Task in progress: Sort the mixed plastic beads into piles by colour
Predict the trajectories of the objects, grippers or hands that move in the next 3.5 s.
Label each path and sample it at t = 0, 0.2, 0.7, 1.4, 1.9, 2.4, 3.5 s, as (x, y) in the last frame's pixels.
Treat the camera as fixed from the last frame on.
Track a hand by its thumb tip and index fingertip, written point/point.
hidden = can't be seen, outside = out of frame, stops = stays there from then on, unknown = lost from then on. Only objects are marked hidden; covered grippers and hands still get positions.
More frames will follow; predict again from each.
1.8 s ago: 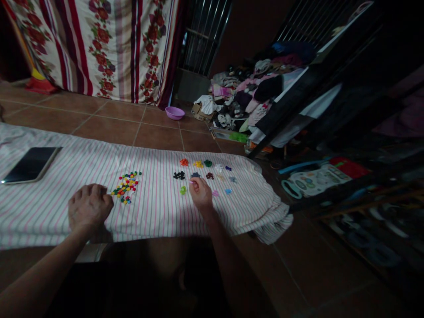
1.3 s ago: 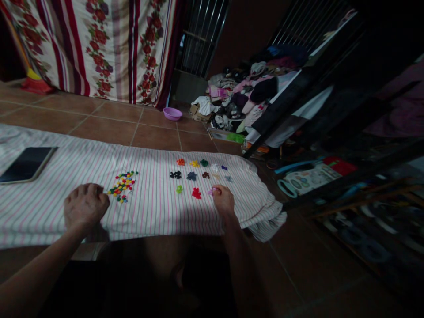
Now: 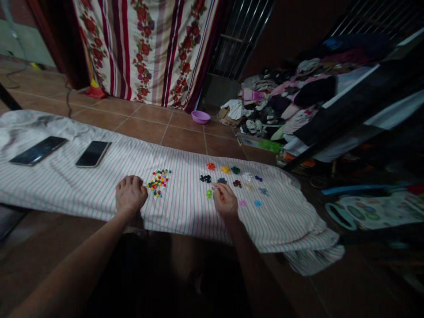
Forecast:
pink bead: hidden hidden hidden hidden hidden (168, 176) (172, 184)
right hand: (218, 190)/(212, 185) (197, 189)/(191, 185) (173, 183)/(167, 181) (171, 182)/(167, 173) (170, 181)/(167, 174) (166, 178)/(167, 174) (174, 189)/(171, 185)

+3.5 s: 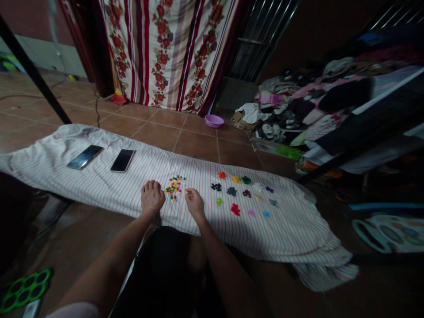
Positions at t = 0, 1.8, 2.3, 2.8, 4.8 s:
pink bead: (186, 191) (253, 217) hidden hidden hidden
left hand: (160, 190)/(160, 187) (169, 203)/(163, 195) (165, 209)/(160, 188) stops
right hand: (188, 195)/(186, 191) (257, 222)/(252, 217) (249, 212)/(249, 208) (182, 198)/(179, 198) (178, 192)/(175, 188)

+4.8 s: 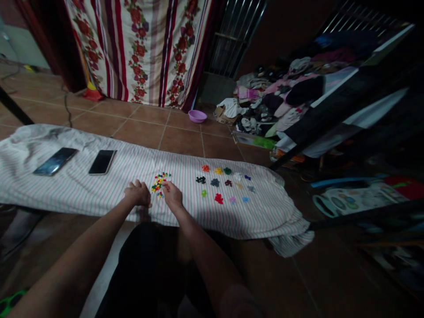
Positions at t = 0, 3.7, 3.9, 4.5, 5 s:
right hand: (164, 188)/(161, 185) (202, 197)/(200, 195) (180, 196)/(176, 195) (165, 190)/(161, 188) (165, 192)/(163, 191)

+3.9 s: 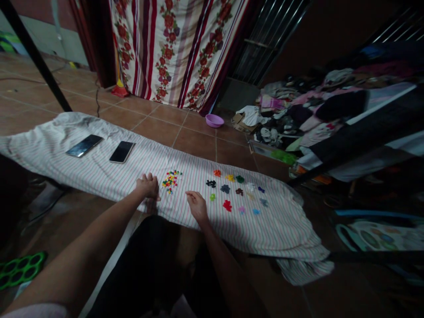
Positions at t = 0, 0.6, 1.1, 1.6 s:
right hand: (189, 196)/(185, 194) (175, 187)/(171, 185) (175, 189)/(173, 188) (179, 191)/(177, 187)

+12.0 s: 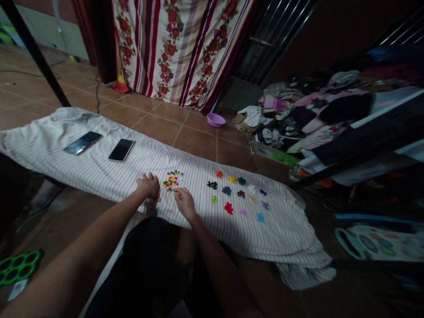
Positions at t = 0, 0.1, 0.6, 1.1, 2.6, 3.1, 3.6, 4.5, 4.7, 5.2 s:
dark green bead: hidden hidden hidden (174, 186) (192, 186) (221, 184) (246, 182) hidden hidden hidden
right hand: (176, 194)/(171, 191) (174, 192)/(169, 189) (172, 191)/(169, 188) (173, 191)/(170, 186) (192, 191)/(190, 186) unknown

